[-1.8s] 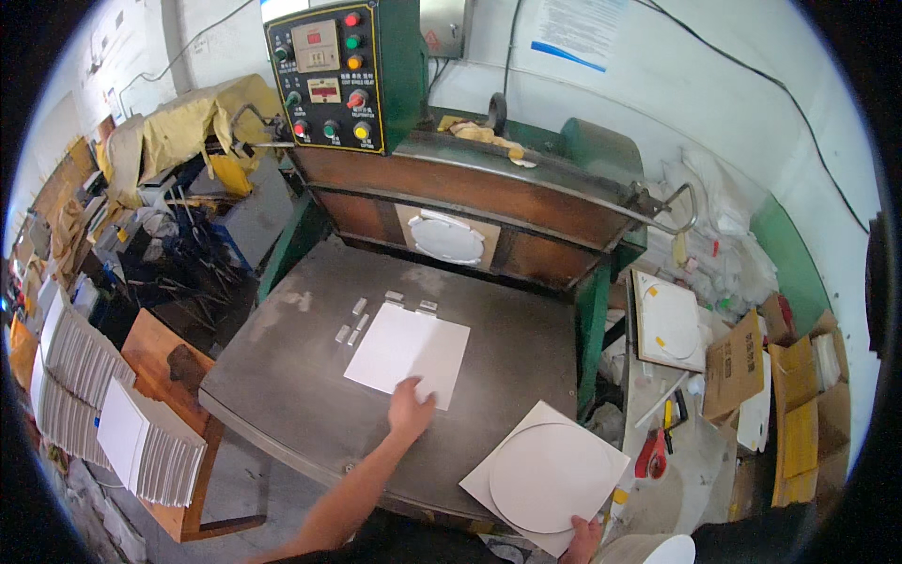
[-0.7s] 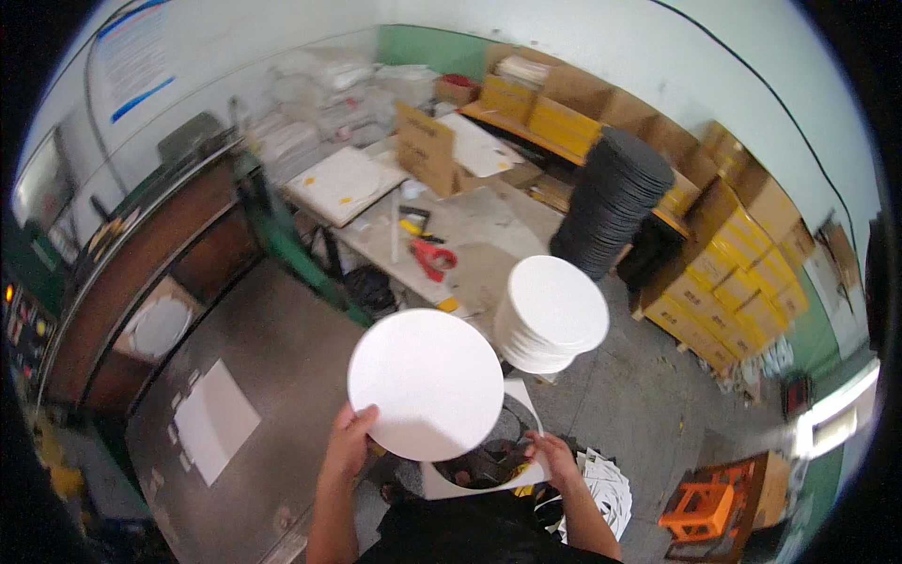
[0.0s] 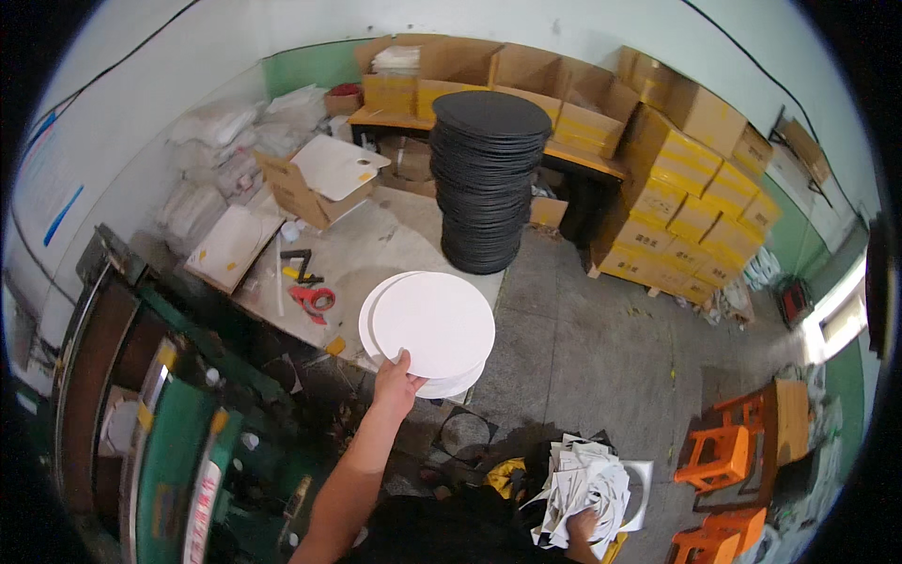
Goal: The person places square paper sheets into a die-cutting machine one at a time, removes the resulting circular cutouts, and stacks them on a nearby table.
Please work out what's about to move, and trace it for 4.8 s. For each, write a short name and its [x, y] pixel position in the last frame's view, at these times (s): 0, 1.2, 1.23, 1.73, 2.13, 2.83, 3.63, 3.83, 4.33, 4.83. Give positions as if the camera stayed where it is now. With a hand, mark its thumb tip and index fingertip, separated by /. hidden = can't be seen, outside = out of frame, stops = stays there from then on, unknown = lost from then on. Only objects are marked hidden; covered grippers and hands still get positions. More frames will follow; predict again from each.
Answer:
white square paper sheet: [181, 490] [181, 490] [181, 490] [181, 490] [181, 490] [152, 462] [228, 460] [225, 471] [239, 490] [348, 471]
white paper disc: hidden hidden hidden hidden hidden hidden [258, 445] [264, 454] [267, 485] [349, 472]
white square paper sheet: hidden hidden hidden hidden outside [204, 530] [183, 494] [181, 494] [170, 485] [170, 485]
right hand: [573, 515]/[589, 511] [342, 516]/[347, 507] [341, 522]/[345, 513] [363, 516]/[371, 511] [184, 469]/[189, 465] [179, 432]/[179, 433] [288, 444]/[285, 429] [289, 462]/[289, 442] [327, 485]/[324, 472] [414, 465]/[408, 460]

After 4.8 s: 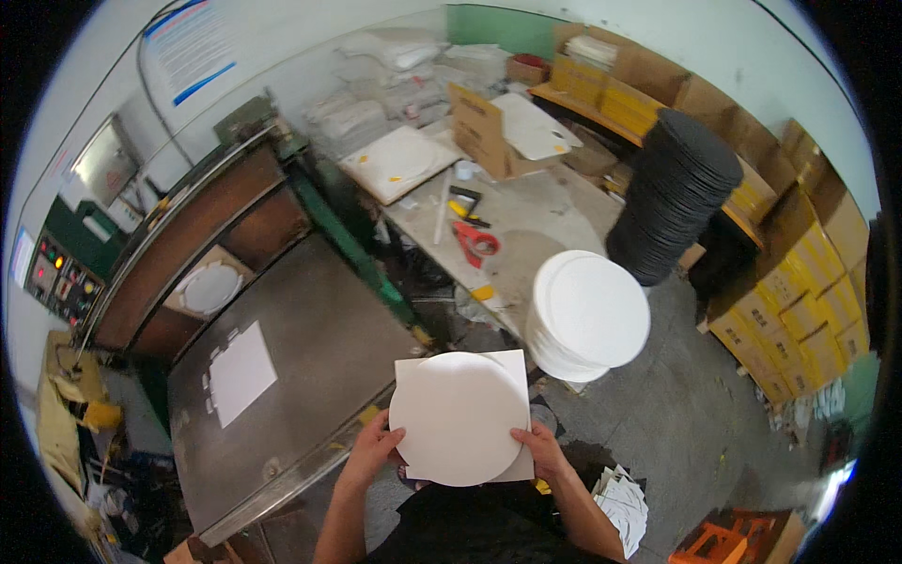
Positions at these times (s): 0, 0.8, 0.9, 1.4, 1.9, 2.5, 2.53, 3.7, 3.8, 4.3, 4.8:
white square paper sheet: [462, 417] [662, 516] [629, 519] hidden hidden hidden hidden hidden hidden hidden hidden
white paper disc: [458, 419] [596, 306] [593, 305] [570, 297] stops
white square paper sheet: [241, 372] [241, 372] [241, 372] [241, 372] [241, 372] [241, 372] [241, 372] [313, 319] [341, 330] [333, 367] [423, 392]
white paper disc: hidden hidden hidden hidden hidden hidden hidden [317, 317] [345, 326] [348, 370] [316, 396]
white square paper sheet: outside outside outside outside outside outside outside [244, 377] [241, 377] [238, 381] [209, 376]
left hand: [397, 425]/[403, 417] [545, 312]/[536, 298] [547, 312]/[535, 298] [367, 460]/[358, 451] outside outside outside [268, 404]/[271, 398] [271, 405]/[272, 400] [283, 351]/[269, 344] [294, 412]/[310, 403]
right hand: [516, 433]/[508, 425] [636, 522]/[637, 524] [600, 525]/[600, 527] [531, 425]/[531, 426] [414, 439]/[419, 440] [270, 472]/[270, 474] [252, 447]/[252, 450] [375, 312]/[374, 304] [405, 327]/[405, 317] [416, 379]/[418, 359] [437, 415]/[435, 404]

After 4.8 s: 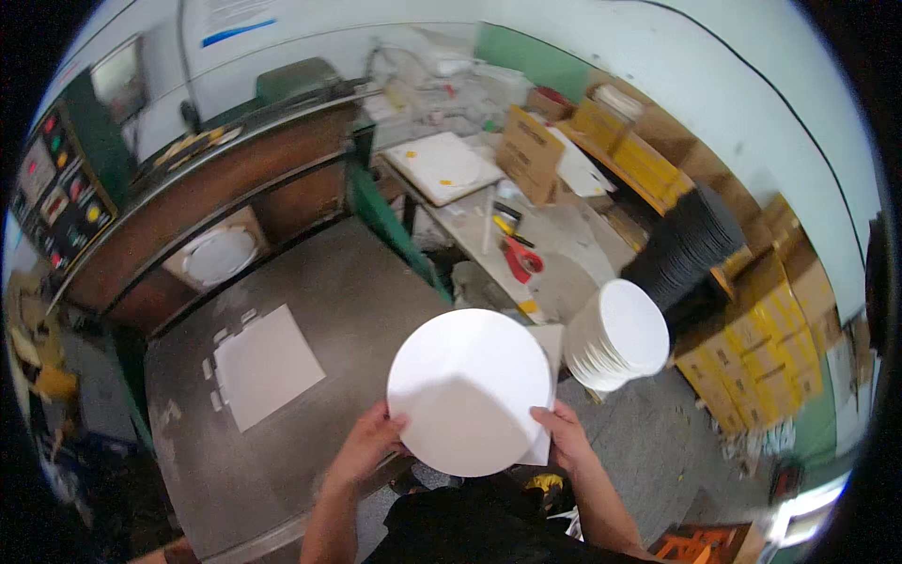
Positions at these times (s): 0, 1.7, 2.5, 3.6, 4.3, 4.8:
white paper disc: [469, 392] hidden hidden [629, 325] stops
white square paper sheet: [268, 367] hidden hidden [264, 368] [415, 314] [458, 366]
white paper disc: hidden hidden hidden hidden [437, 311] [486, 363]
white square paper sheet: hidden hidden hidden [328, 523] [260, 369] [262, 367]
left hand: [397, 414]/[410, 403] outside outside outside/[332, 558] [286, 406]/[289, 399] [321, 342]/[303, 328]
right hand: [536, 411]/[527, 401] [511, 392]/[514, 397] [416, 466]/[421, 466] [288, 342]/[290, 344] [482, 321]/[468, 309] [527, 385]/[524, 361]

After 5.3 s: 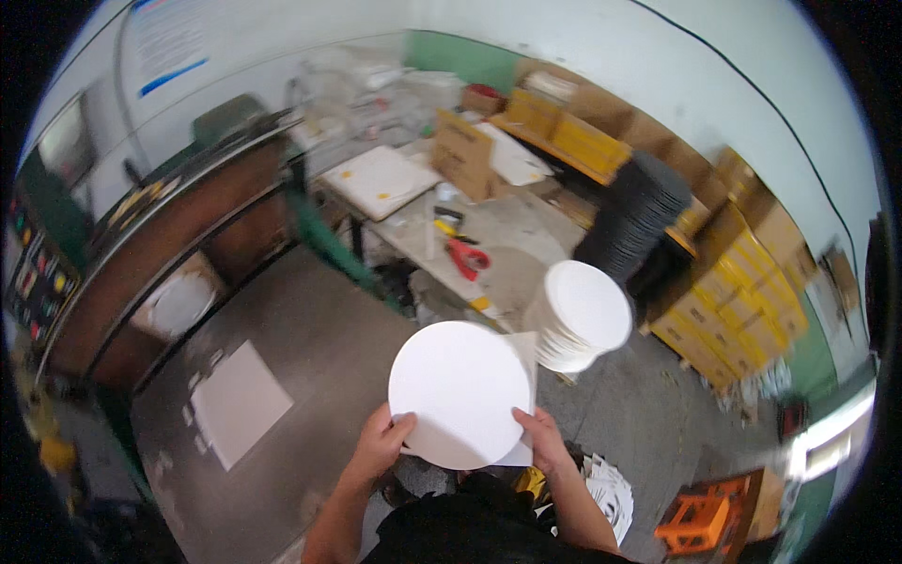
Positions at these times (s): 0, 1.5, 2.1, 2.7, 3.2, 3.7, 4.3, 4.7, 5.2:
white paper disc: [459, 395] [584, 294] stops
white square paper sheet: [241, 403] hidden hidden hidden hidden [238, 396] [284, 317] [417, 346] [450, 410]
white paper disc: hidden hidden hidden hidden hidden hidden [302, 318] [447, 342] [489, 397]
white square paper sheet: hidden hidden hidden hidden outside [336, 532] [237, 413] [230, 403] [234, 390]
left hand: [416, 418]/[421, 407] [392, 484]/[380, 476] unknown
right hand: [517, 411]/[510, 406] [527, 400]/[526, 400] [445, 463]/[439, 457] [453, 454]/[458, 452] [393, 487]/[382, 488] [263, 371]/[269, 372] [339, 306]/[334, 304] [481, 350]/[475, 336] [532, 412]/[527, 401]

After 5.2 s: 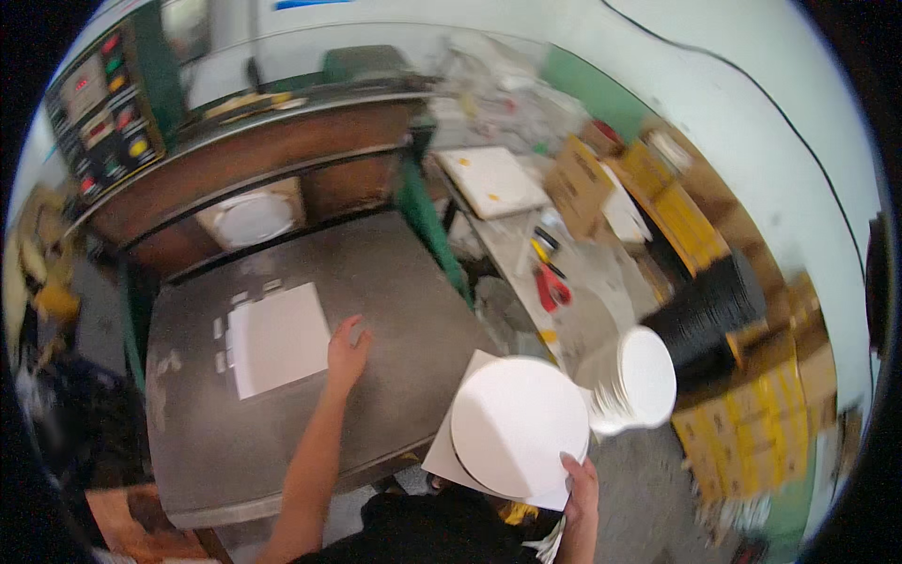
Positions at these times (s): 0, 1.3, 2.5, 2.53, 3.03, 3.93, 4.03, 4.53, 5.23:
white square paper sheet: [500, 430] [570, 547] hidden hidden hidden hidden hidden hidden hidden
white paper disc: [520, 426] [643, 375] hidden hidden [642, 369] stops
white square paper sheet: [279, 340] [279, 340] hidden hidden hidden [267, 348] [270, 341] [375, 272] [481, 353]
white paper disc: hidden hidden hidden hidden hidden hidden hidden [385, 273] [488, 362]
white square paper sheet: hidden hidden outside outside hidden [325, 505] [327, 491] [278, 339] [272, 341]
left hand: [369, 331]/[360, 316] [626, 383]/[617, 383] unknown
right hand: [566, 458]/[564, 446] [536, 528]/[539, 533] [424, 483]/[422, 475] [429, 481]/[428, 474] [425, 472]/[426, 469] [326, 307]/[326, 310] [304, 322]/[303, 325] [438, 288]/[427, 282] [549, 394]/[549, 373]

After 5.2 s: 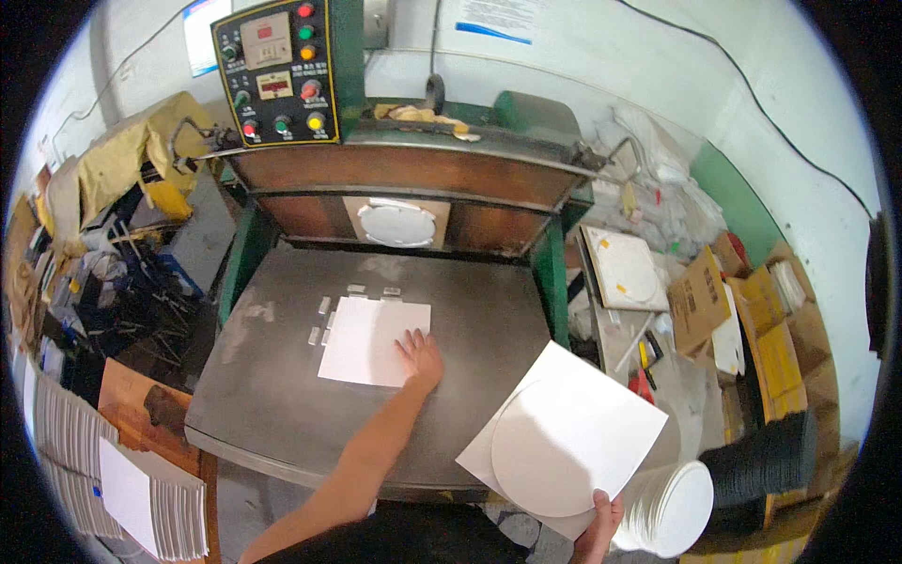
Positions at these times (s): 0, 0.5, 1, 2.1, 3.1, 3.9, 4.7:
white square paper sheet: [562, 439] [548, 487] [561, 522] outside hidden hidden hidden
white paper disc: [562, 447] [547, 490] [551, 520] [641, 498] [679, 504] stops
left hand: [431, 350]/[426, 332] [489, 459]/[495, 463] [511, 493]/[508, 474] [605, 504]/[609, 486] [532, 512]/[529, 509] [156, 541]/[157, 542] outside
right hand: [597, 496]/[606, 477] [570, 537]/[569, 525] [566, 552]/[563, 541] outside [529, 557]/[529, 554] [434, 530]/[437, 520] [450, 403]/[454, 404]

